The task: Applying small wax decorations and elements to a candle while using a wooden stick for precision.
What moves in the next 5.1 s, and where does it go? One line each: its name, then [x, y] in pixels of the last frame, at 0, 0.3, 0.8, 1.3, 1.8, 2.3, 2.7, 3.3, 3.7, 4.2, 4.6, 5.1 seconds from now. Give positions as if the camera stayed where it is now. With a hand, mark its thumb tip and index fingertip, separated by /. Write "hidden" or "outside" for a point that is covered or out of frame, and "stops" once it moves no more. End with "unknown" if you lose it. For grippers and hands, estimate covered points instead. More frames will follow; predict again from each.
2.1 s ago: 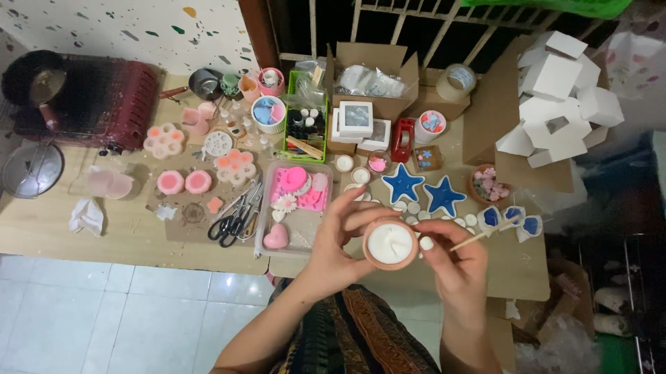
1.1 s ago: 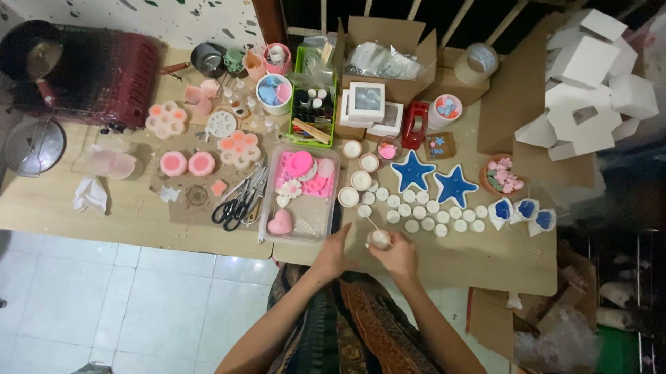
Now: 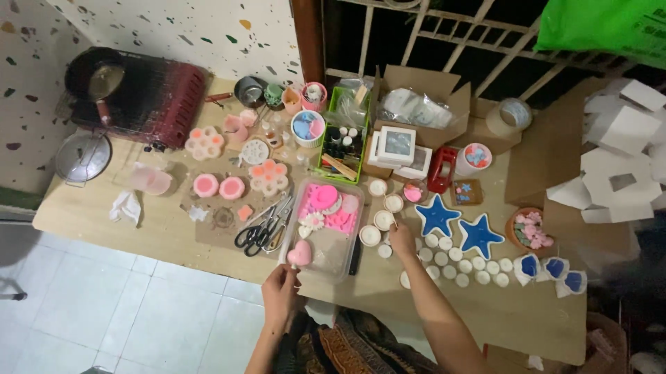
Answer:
long thin wooden stick: [395, 223] [396, 227] [399, 238] [407, 270] [465, 276] [460, 258] [459, 299] [455, 295] [448, 322] [433, 287] [469, 261] [466, 281]
left hand: [293, 267]/[297, 274] [304, 254]/[306, 259] [346, 274]/[353, 221] [322, 285]/[335, 226] [315, 287]/[333, 232] [314, 299]/[330, 239] [317, 308]/[326, 240] [310, 312]/[332, 240] [306, 308]/[331, 240] [311, 300]/[327, 235] [312, 284]/[329, 225] [319, 273]/[329, 217]
right hand: [391, 221]/[392, 224] [396, 221]/[399, 227] [389, 242]/[391, 254] [389, 266]/[395, 258] [365, 252]/[370, 243] [357, 253]/[364, 245] [357, 268]/[370, 261] [359, 273]/[372, 263] [350, 273]/[363, 264] [343, 261]/[355, 257] [368, 247]/[380, 241] [355, 238]/[367, 232]

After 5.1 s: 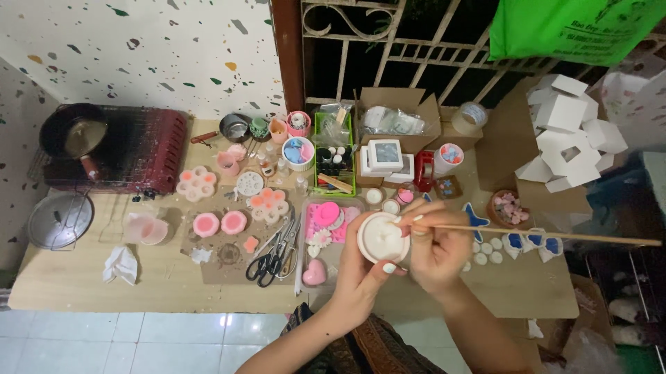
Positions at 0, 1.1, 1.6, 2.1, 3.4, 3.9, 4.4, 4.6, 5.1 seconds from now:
long thin wooden stick: [526, 233] [522, 194] [510, 210] [514, 274] [501, 302] [508, 288] [486, 290] [505, 286] [496, 299]
left hand: [389, 259]/[377, 213] [391, 252]/[375, 207] [393, 254]/[373, 208] [390, 262]/[370, 213] [395, 271]/[362, 220] [394, 272]/[362, 222] stops
right hand: [418, 220]/[426, 215] [430, 209]/[436, 203] [414, 215]/[420, 212] [425, 241]/[436, 234] [415, 254]/[420, 249] [423, 249]/[435, 245] [407, 252]/[411, 254] [419, 253]/[430, 249] [408, 251]/[420, 248]

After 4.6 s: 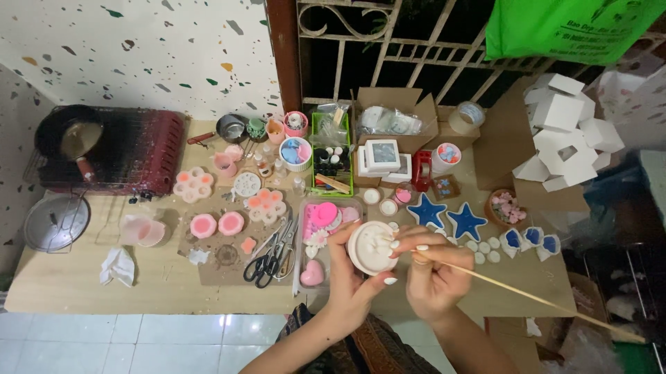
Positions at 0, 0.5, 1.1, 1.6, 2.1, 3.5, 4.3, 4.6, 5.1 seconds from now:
pale pink pot candle with white wax: [374, 247] [376, 247] [376, 248] [377, 247] [379, 250] [381, 263] stops
long thin wooden stick: [505, 286] [495, 299] [509, 286] [511, 280] [493, 300] [499, 319] [517, 312] [530, 305] [519, 318]
left hand: [393, 275]/[358, 226] [396, 274]/[361, 226] [395, 275]/[359, 225] [394, 275]/[361, 225] [395, 278]/[362, 228] [397, 292]/[367, 237] [401, 293]/[373, 236] stops
right hand: [418, 253]/[429, 249] [408, 251]/[419, 248] [419, 253]/[432, 247] [423, 252]/[434, 249] [409, 260]/[410, 257] [414, 268]/[426, 267] [423, 265]/[434, 262] [428, 265]/[440, 261] [428, 274]/[444, 270]

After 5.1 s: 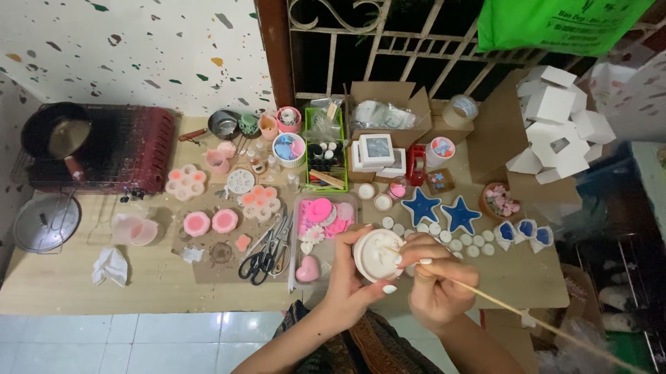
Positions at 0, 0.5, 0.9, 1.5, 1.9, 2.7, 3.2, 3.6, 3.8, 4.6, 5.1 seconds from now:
long thin wooden stick: [510, 309] [499, 312] [490, 310] [480, 313] [514, 269] [463, 313] [510, 286] [510, 274] [509, 270] [508, 259] [523, 266]
left hand: [392, 286]/[369, 230] [391, 286]/[369, 231] [394, 286]/[367, 231] [395, 284]/[367, 230] [394, 278]/[367, 225] [392, 278]/[367, 227] [395, 280]/[369, 227] [393, 279]/[378, 228] [393, 276]/[381, 226] [393, 268]/[383, 225] [398, 273]/[381, 224]
right hand: [420, 267]/[436, 263] [416, 270]/[428, 268] [422, 273]/[437, 265] [421, 269]/[434, 266] [422, 247]/[434, 243] [408, 260]/[420, 260] [416, 252]/[428, 248] [415, 244]/[425, 240] [414, 241]/[423, 235] [411, 239]/[419, 234] [422, 238]/[431, 234]

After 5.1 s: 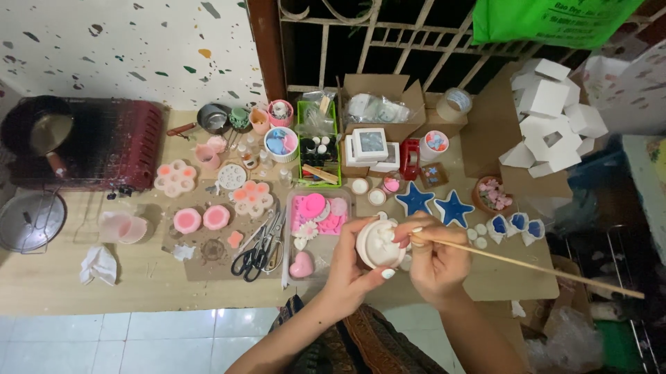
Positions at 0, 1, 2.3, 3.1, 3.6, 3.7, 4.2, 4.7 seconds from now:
pale pink pot candle with white wax: [381, 244] [379, 246] [377, 250] [375, 251] [377, 254] [377, 254] [379, 255] [386, 257]
long thin wooden stick: [515, 263] [514, 248] [526, 267] [509, 278] [513, 301] [517, 300] [488, 314] [511, 314]
left hand: [391, 271]/[374, 221] [387, 270]/[375, 225] [385, 276]/[373, 228] [383, 277]/[369, 227] [385, 281]/[367, 227] [386, 283]/[367, 228] [389, 285]/[370, 230] [394, 285]/[377, 232]
right hand: [415, 235]/[424, 232] [416, 235]/[427, 233] [425, 246]/[434, 243] [412, 252]/[421, 247] [420, 260]/[433, 258] [420, 261]/[434, 258] [415, 271]/[426, 265] [426, 263]/[441, 262]

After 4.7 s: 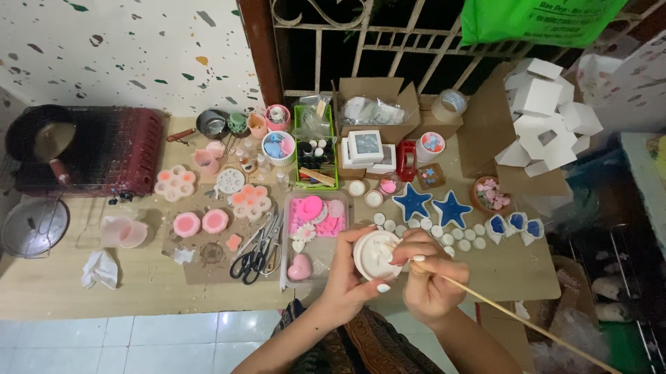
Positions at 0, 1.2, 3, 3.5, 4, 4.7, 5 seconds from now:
pale pink pot candle with white wax: [379, 256] [394, 245] [57, 129] [37, 135] [51, 145] [110, 182] [104, 180]
long thin wooden stick: [499, 309] [512, 216] hidden hidden hidden [182, 223] [164, 224]
left hand: [387, 283]/[370, 232] [405, 270]/[383, 229] [61, 138]/[43, 129] [39, 115]/[43, 132] [34, 172]/[78, 130] [103, 220]/[129, 156] [98, 221]/[122, 155]
right hand: [417, 260]/[431, 259] [436, 230]/[443, 224] unknown

